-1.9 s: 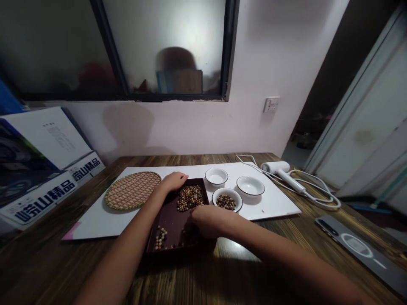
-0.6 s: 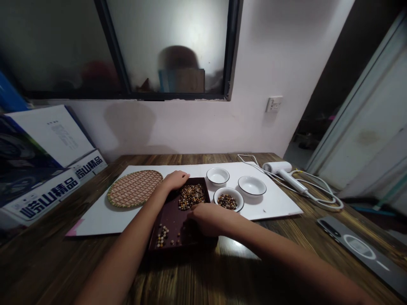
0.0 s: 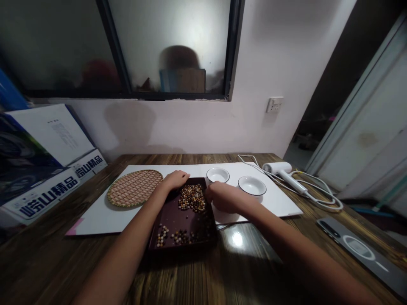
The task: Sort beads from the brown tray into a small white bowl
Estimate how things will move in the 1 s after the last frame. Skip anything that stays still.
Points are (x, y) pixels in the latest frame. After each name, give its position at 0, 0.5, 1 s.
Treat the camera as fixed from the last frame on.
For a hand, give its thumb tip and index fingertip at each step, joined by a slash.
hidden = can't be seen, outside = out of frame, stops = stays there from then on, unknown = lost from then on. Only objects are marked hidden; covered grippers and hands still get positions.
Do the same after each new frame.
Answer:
right hand: (216, 201)/(210, 205) (204, 214)/(197, 215) (200, 231)/(198, 233)

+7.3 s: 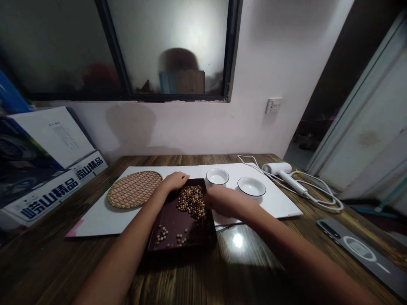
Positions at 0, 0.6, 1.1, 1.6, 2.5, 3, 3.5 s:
right hand: (213, 206)/(211, 211) (203, 212)/(200, 217) (202, 227)/(197, 230) (223, 195)/(218, 197) unknown

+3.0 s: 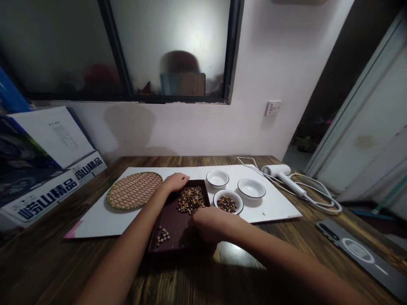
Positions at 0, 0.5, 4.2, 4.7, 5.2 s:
right hand: (204, 233)/(197, 231) (212, 210)/(205, 217) unknown

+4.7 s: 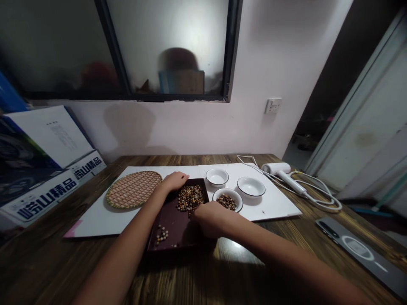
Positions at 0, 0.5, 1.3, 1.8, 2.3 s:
right hand: (206, 229)/(200, 226) (210, 207)/(206, 213) (200, 232)/(195, 231) unknown

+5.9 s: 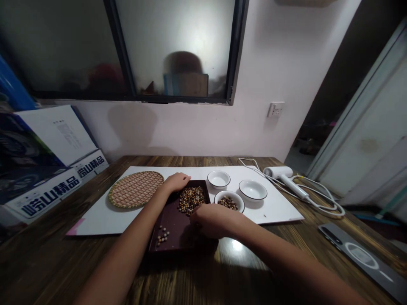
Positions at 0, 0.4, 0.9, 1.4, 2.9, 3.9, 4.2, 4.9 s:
small white bowl with dark rim: (229, 202) (229, 202) (229, 202) (229, 202) (229, 202) (210, 201) (191, 200) (218, 195)

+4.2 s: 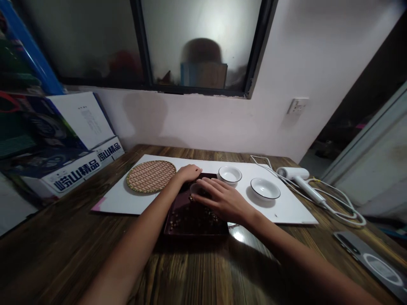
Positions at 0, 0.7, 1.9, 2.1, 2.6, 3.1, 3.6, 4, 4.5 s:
small white bowl with dark rim: (205, 191) (232, 189) (232, 195) stops
pile of brown and tan beads: (203, 192) (203, 192) (202, 207) stops
left hand: (202, 170)/(199, 176) (203, 169)/(199, 175) (214, 206)/(219, 205) (214, 211)/(221, 206) (201, 202)/(203, 203) (190, 200)/(194, 204) (189, 197)/(197, 201) (192, 195)/(196, 196) (189, 194)/(200, 195)
right hand: (211, 202)/(192, 196) (228, 203)/(233, 177) (233, 206)/(237, 186) stops

